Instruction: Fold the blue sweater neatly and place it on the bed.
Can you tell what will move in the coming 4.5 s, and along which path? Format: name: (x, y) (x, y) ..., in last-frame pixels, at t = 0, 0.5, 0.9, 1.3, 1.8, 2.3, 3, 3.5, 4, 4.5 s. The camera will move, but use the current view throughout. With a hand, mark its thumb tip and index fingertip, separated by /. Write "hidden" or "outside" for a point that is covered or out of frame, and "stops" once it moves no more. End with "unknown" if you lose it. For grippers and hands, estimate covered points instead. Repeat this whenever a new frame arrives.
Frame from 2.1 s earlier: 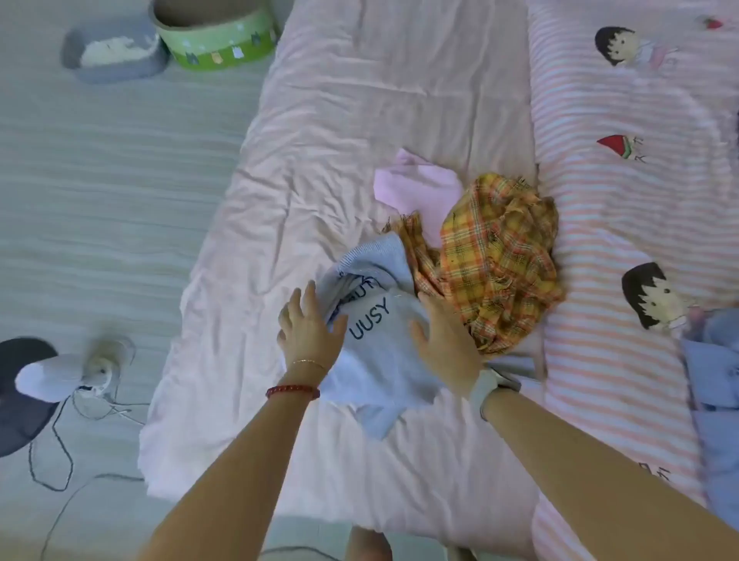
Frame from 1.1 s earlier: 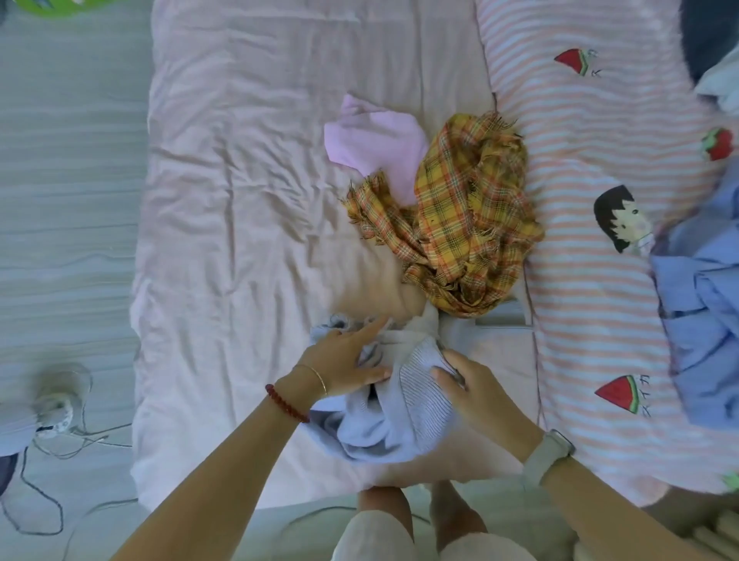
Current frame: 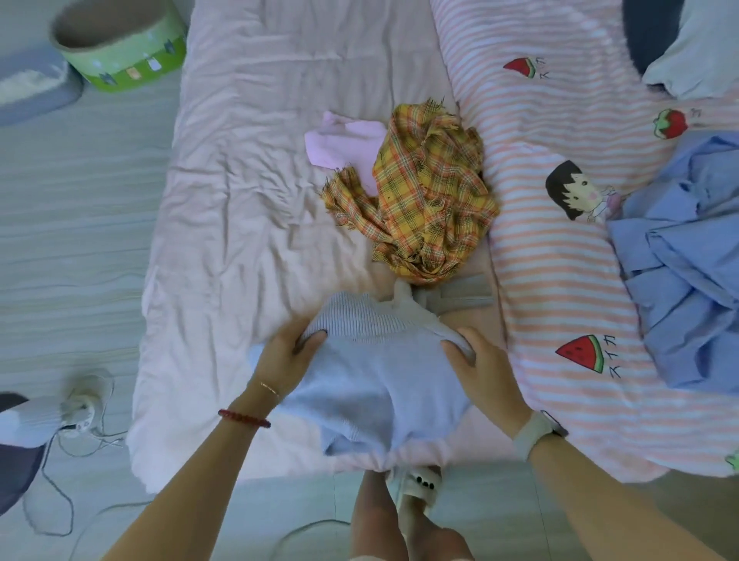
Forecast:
light blue knit sweater: (375, 376) (337, 381) (302, 388) (232, 408) (213, 416) (151, 511) (156, 401) (262, 305) (270, 309) (258, 342)
left hand: (320, 329)/(321, 329) (294, 398)/(256, 400) (225, 398)/(228, 397) (110, 392)/(116, 388) (113, 392)/(110, 409) outside outside (185, 349)/(185, 344) (204, 402)/(196, 413) (159, 465)/(148, 445)
right hand: (444, 341)/(446, 340) (370, 385)/(354, 373) (341, 331)/(343, 339) (260, 365)/(259, 357) (237, 369)/(236, 367) (236, 437)/(260, 415) (171, 188)/(234, 194) (322, 322)/(338, 301) (376, 397)/(372, 400) (372, 434)/(381, 440)

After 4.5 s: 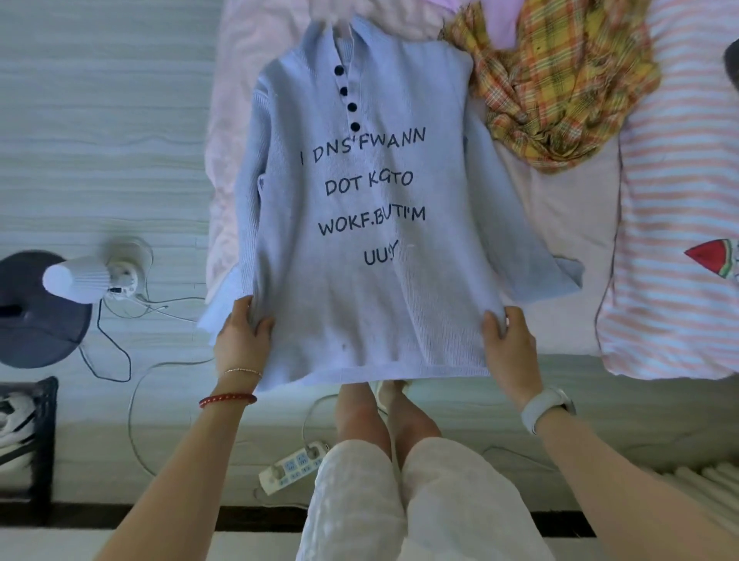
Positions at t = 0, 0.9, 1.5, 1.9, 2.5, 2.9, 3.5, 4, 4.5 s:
light blue knit sweater: (369, 208) (366, 204) (422, 165) (447, 169) (498, 128) (400, 176) (368, 206) (367, 192) (345, 185)
left hand: (266, 319)/(250, 300) (412, 266)/(414, 233) (610, 96)/(633, 52) (605, 128)/(587, 128) (613, 65)/(617, 69) (371, 66)/(381, 120) (282, 228)/(276, 233) (242, 244)/(222, 241) (214, 220)/(204, 225)
right hand: (486, 312)/(489, 318) (552, 254)/(551, 261) outside outside outside (413, 148)/(403, 141) (433, 193)/(437, 170) (330, 233)/(321, 203) (287, 259)/(274, 229)

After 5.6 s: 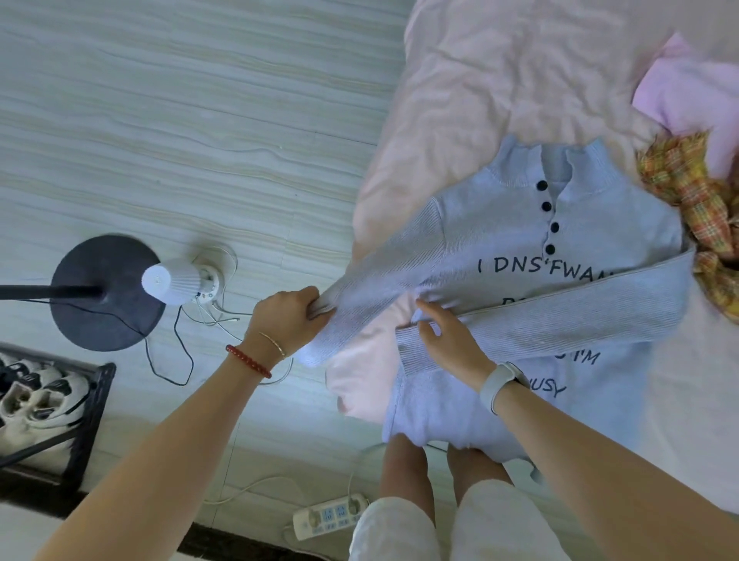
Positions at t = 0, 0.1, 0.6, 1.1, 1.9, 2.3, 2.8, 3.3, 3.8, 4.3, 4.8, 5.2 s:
light blue knit sweater: (531, 310) (533, 311) (544, 313) (535, 313) (551, 314) (543, 311) (548, 314) (537, 309) (572, 313) (532, 370) (520, 362) (552, 345)
left hand: (330, 308)/(306, 315) (341, 304)/(317, 310) (422, 284)/(436, 281) (467, 278)/(472, 252) (524, 236)/(500, 236) (521, 315)/(513, 283) (501, 245)/(502, 203) (497, 197)/(480, 197) (511, 207)/(493, 203) (463, 366)/(447, 364) (443, 294)/(434, 256) (458, 257)/(453, 249)
right hand: (420, 320)/(415, 295) (422, 317)/(413, 299) (435, 343)/(431, 351) (570, 350)/(575, 353) (628, 367)/(630, 380) (635, 390)/(638, 406) (681, 303)/(694, 282) (624, 220)/(641, 214) (682, 248)/(677, 235) (665, 422)/(647, 395) (622, 334)/(634, 293) (669, 296)/(711, 294)

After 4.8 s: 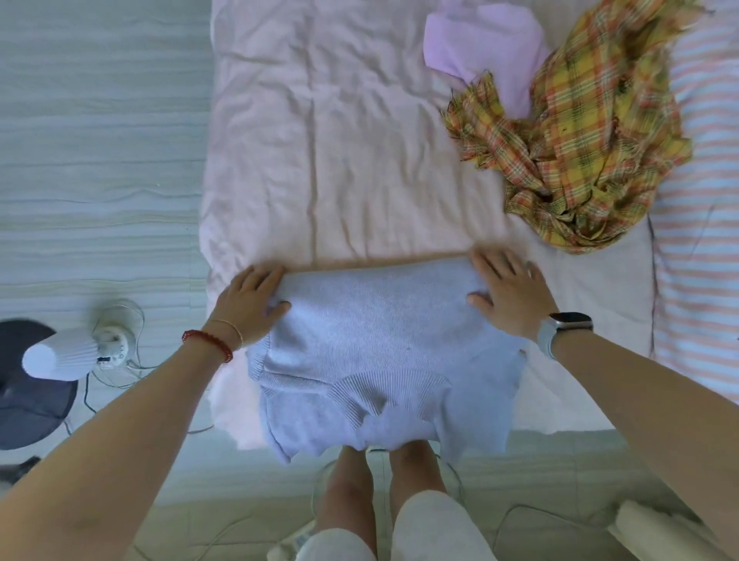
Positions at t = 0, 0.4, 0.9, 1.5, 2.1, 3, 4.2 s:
light blue knit sweater: (387, 347) (391, 325) (386, 237) (385, 261) (378, 263) (373, 260) outside
left hand: (288, 301)/(276, 263) (275, 262)/(263, 256) (242, 252)/(252, 245) (341, 253)/(324, 223) (271, 240)/(264, 250) (257, 248)/(225, 229) outside
right hand: (468, 293)/(472, 249) (486, 246)/(513, 235) (536, 248)/(526, 220) (449, 249)/(448, 226) (478, 242)/(486, 247) (467, 231)/(490, 203) outside

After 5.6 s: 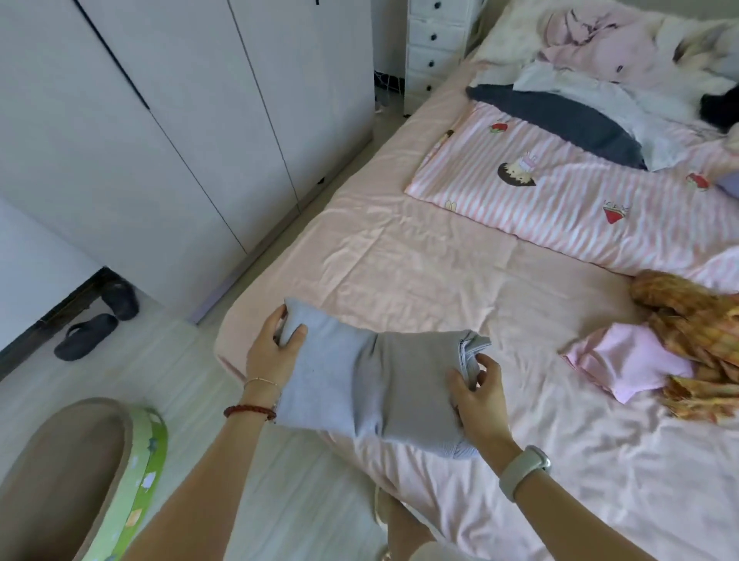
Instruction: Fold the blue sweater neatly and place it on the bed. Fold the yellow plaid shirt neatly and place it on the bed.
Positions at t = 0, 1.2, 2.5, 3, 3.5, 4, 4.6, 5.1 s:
light blue knit sweater: (375, 382) (402, 299) stops
yellow plaid shirt: (699, 335) (699, 335) (677, 350) (585, 425) (593, 415) (631, 465) (635, 512) (684, 463)
small pink garment: (626, 359) (626, 359) (608, 360) (649, 344) stops
left hand: (301, 324)/(285, 300) (376, 278)/(376, 267) (591, 387)/(588, 372) (617, 407)/(594, 383) (622, 398)/(621, 399) outside outside outside
right hand: (451, 371)/(470, 353) (432, 306)/(444, 298) (727, 345)/(732, 337) (676, 476)/(690, 461) (654, 482)/(671, 448) outside outside outside

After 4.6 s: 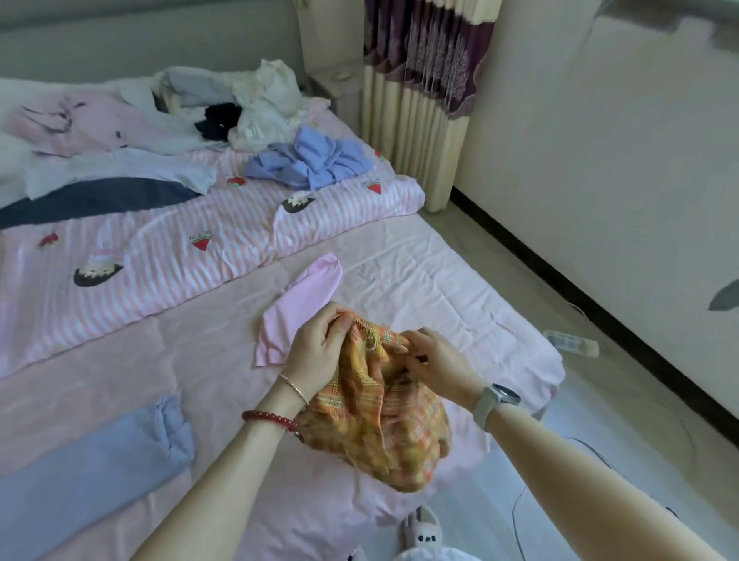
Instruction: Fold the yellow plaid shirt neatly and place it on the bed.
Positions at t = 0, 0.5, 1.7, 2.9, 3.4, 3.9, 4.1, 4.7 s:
yellow plaid shirt: (375, 399) (371, 352) (356, 363) (341, 355) (336, 403) (327, 319) (304, 298) (284, 386)
left hand: (349, 313)/(353, 325) (308, 281)/(316, 288) (263, 240)/(277, 234) (373, 421)/(372, 427) (330, 437)/(327, 463) outside outside (27, 108)/(80, 126)
right hand: (404, 354)/(402, 344) (433, 252)/(418, 256) (396, 287)/(410, 291) (413, 424)/(409, 406) (434, 439)/(432, 437) outside outside (338, 362)/(366, 382)

